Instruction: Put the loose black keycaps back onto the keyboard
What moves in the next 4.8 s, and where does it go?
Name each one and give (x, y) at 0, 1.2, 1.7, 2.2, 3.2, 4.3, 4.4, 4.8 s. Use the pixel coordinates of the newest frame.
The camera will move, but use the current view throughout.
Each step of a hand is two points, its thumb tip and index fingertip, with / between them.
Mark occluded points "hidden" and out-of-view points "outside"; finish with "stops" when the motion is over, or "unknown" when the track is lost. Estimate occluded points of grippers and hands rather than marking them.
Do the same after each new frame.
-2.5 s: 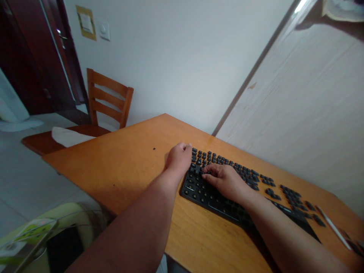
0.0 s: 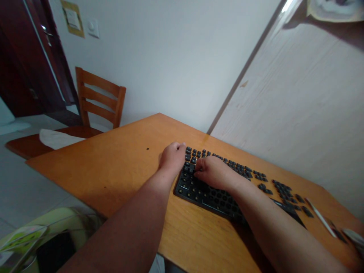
right hand: (198, 174)/(200, 177) (201, 173)/(199, 180) (204, 178)/(198, 182) (206, 178)/(199, 182) (205, 178)/(198, 183) (206, 178)/(205, 186) (207, 176)/(207, 184) (220, 155)/(216, 159)

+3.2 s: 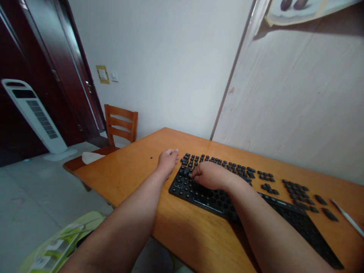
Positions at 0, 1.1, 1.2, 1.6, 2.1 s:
right hand: (197, 178)/(192, 184) (197, 178)/(198, 185) (198, 176)/(199, 184) (210, 156)/(208, 161) (210, 155)/(208, 155)

